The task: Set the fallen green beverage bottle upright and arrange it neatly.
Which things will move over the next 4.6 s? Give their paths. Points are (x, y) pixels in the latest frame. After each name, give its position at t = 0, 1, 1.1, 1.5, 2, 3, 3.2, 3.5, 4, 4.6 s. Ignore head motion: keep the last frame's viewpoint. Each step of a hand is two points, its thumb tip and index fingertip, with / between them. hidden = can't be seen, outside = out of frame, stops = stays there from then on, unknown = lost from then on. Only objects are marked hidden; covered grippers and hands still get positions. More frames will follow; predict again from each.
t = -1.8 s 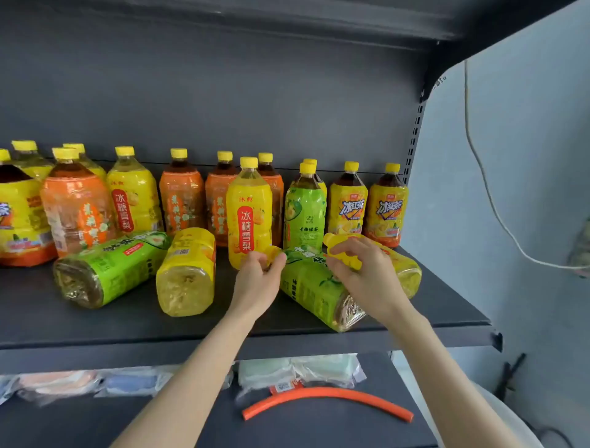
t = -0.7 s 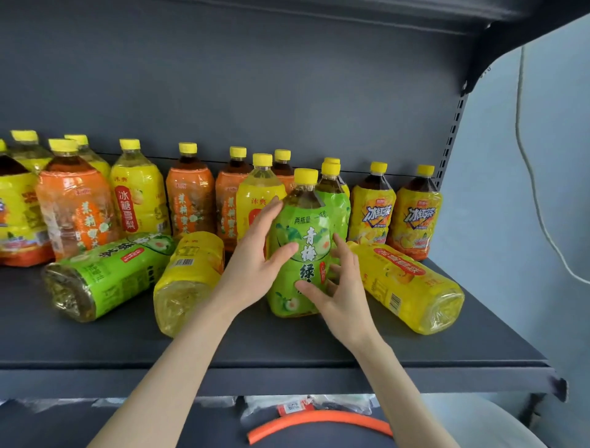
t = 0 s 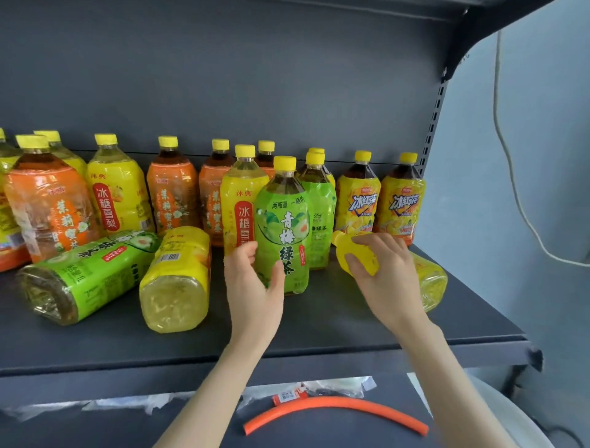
yellow pear drink bottle: (396, 272) (385, 294) (387, 288) (356, 244) (342, 239) stops
yellow pear drink bottle: (177, 277) (177, 277) (177, 277) (177, 277) (177, 277) (185, 275) (189, 274) (182, 248) (204, 244) (211, 235)
left hand: (280, 259)/(258, 240) (376, 261)/(364, 266) (376, 262)/(367, 255) (354, 260)/(337, 216) (328, 268)/(316, 239) (147, 255)/(163, 266) (146, 259)/(170, 261) (151, 290)/(159, 242) (170, 296)/(154, 249) (173, 286)/(168, 268)
right hand: (348, 254)/(354, 238) (419, 292)/(397, 283) (416, 302)/(408, 276) (358, 298)/(375, 252) (346, 291)/(366, 246) (182, 255)/(191, 252) (183, 259)/(204, 248) (184, 288)/(197, 245) (162, 278)/(208, 237) (200, 262)/(228, 237)

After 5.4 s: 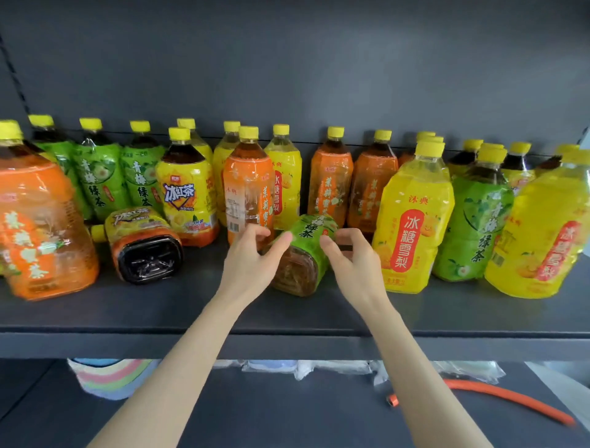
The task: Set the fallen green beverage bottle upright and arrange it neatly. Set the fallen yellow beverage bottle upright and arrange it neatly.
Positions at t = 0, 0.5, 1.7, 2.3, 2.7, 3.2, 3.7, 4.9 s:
green plum tea bottle: (304, 253) (302, 252) (308, 214) stops
yellow-label iced tea bottle: (143, 243) (143, 243) (143, 243) (137, 237) (145, 241) (145, 265) (155, 226) (187, 213)
left hand: (289, 231)/(274, 231) (296, 229)/(301, 244) (287, 249)/(280, 220) (143, 254)/(133, 241) (112, 248)/(113, 233) (92, 249)/(116, 252) (120, 268)/(120, 221) (116, 268)/(121, 259)
right hand: (321, 235)/(330, 231) (312, 219)/(327, 228) (314, 233)/(335, 200) (206, 237)/(204, 237) (149, 229)/(157, 222) (140, 243)/(149, 251) (162, 258)/(180, 218) (171, 244)/(180, 240)

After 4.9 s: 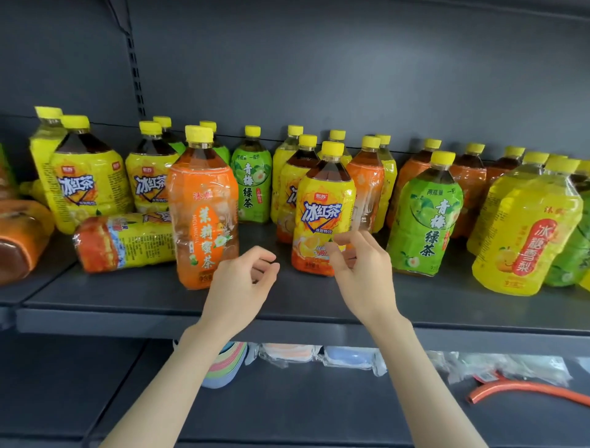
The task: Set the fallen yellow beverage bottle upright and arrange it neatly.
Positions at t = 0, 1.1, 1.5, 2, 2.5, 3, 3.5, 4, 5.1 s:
orange jasmine tea bottle: (203, 214) (220, 211) (230, 205) (226, 205) (233, 205) stops
yellow-label iced tea bottle: (127, 241) (142, 242) (141, 250) (128, 242) (102, 219) (140, 208) stops
orange jasmine tea bottle: (22, 238) (22, 238) (22, 238) (22, 238) (22, 238) (22, 238) (22, 238) (31, 244) (34, 221)
left hand: (277, 263)/(277, 255) (134, 225)/(122, 210) (141, 229)/(156, 233) (129, 231)/(125, 219) (76, 241)/(67, 198) (124, 241)/(111, 192) (53, 229)/(58, 231) outside outside
right hand: (329, 242)/(331, 239) (173, 234)/(239, 216) (179, 225)/(249, 215) (194, 226)/(241, 208) (96, 211)/(141, 181) (139, 214)/(173, 181) (132, 221)/(132, 226) (7, 226)/(5, 232) outside/(17, 214)

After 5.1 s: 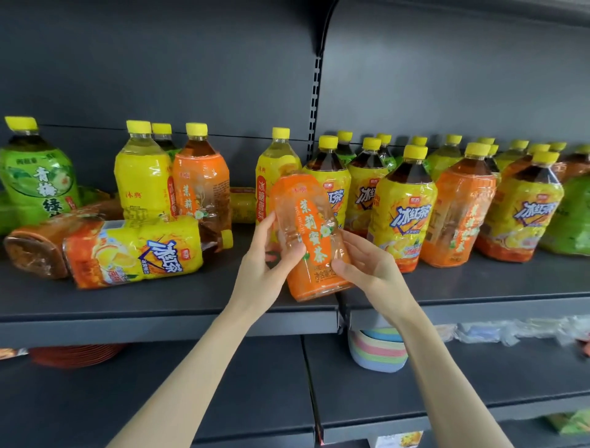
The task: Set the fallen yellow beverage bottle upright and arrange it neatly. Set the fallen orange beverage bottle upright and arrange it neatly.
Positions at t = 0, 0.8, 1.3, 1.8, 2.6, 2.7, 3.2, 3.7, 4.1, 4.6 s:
orange jasmine tea bottle: (309, 235) (339, 212) (340, 213) (344, 211) stops
yellow-label iced tea bottle: (140, 250) (140, 250) (140, 250) (140, 250) (140, 250) (140, 250) (140, 250) (156, 252) (156, 250) (150, 232)
yellow pear drink bottle: (275, 176) (275, 176) (275, 176) (275, 176) (275, 176) (275, 176) (275, 176) (280, 183) (289, 182) (257, 179)
left hand: (307, 242)/(281, 209) (324, 242)/(312, 204) (317, 238)/(313, 221) (232, 222)/(235, 221) (154, 168)/(132, 137) (151, 166)/(127, 133) (148, 166)/(111, 131) (190, 206)/(184, 198) (191, 236)/(187, 207) (174, 234)/(165, 182)
right hand: (333, 264)/(332, 229) (339, 260)/(369, 208) (349, 247)/(364, 221) (288, 233)/(287, 229) (175, 171)/(209, 146) (172, 170)/(205, 145) (175, 172)/(205, 144) (230, 194)/(247, 171) (243, 202)/(258, 179) (188, 191)/(192, 188)

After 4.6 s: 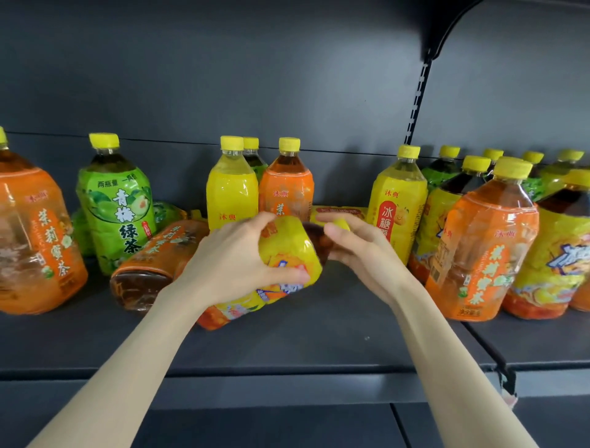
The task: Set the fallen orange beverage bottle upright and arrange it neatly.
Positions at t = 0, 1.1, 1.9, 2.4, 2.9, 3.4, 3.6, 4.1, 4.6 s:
yellow-label iced tea bottle: (267, 268) (232, 234) stops
yellow pear drink bottle: (396, 208) (396, 208) (413, 202) (414, 203) (414, 205) (411, 209) stops
yellow pear drink bottle: (336, 214) (336, 214) (351, 225) (351, 228) (357, 230) (358, 236) (352, 245) (345, 256) (344, 246)
left hand: (314, 277)/(282, 209) (236, 239)/(210, 219) (335, 244)/(328, 201) (344, 239)/(333, 209) (358, 252)/(344, 210) (367, 262)/(347, 220) (359, 271)/(338, 227) (334, 276)/(314, 260) (326, 218)/(321, 194)
right hand: (326, 225)/(313, 217) (327, 227)/(325, 221) (378, 244)/(392, 212) (384, 236)/(421, 196) (388, 235)/(433, 196) (391, 238)/(438, 199) (388, 238)/(431, 198) (381, 243)/(387, 223) (350, 258)/(351, 209)

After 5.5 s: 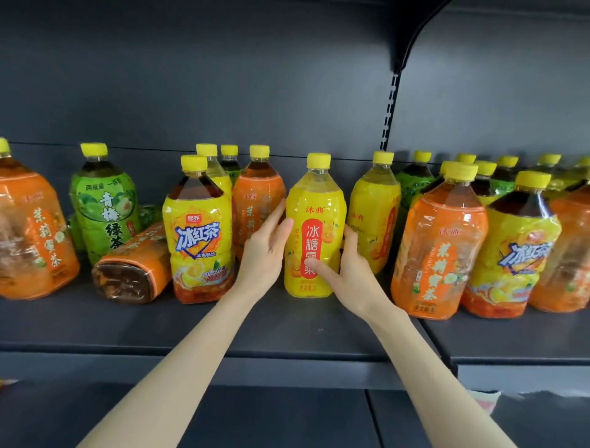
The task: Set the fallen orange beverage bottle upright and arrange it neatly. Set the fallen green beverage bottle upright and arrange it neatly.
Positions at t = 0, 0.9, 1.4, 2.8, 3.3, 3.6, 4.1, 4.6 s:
yellow-label iced tea bottle: (198, 236) (198, 236) (199, 234) (210, 232) stops
yellow pear drink bottle: (313, 231) (328, 232) stops
orange jasmine tea bottle: (135, 265) (135, 265) (152, 261) (137, 227) (136, 220) (143, 215) stops
orange jasmine tea bottle: (29, 226) (29, 226) (29, 226) (29, 226) (25, 213) (7, 211) (6, 208) (8, 196)
left hand: (290, 222)/(287, 198) (111, 248)/(104, 239) (135, 240)/(133, 250) (101, 269)/(98, 247) (59, 247)/outside (41, 242)/outside (35, 240)/outside (22, 226)/outside
right hand: (306, 259)/(333, 222) (181, 262)/(226, 236) (172, 253)/(230, 229) (127, 254)/(166, 220) (120, 253)/(155, 207) (126, 248)/(159, 203) (111, 259)/(128, 246) (46, 234)/(72, 212)

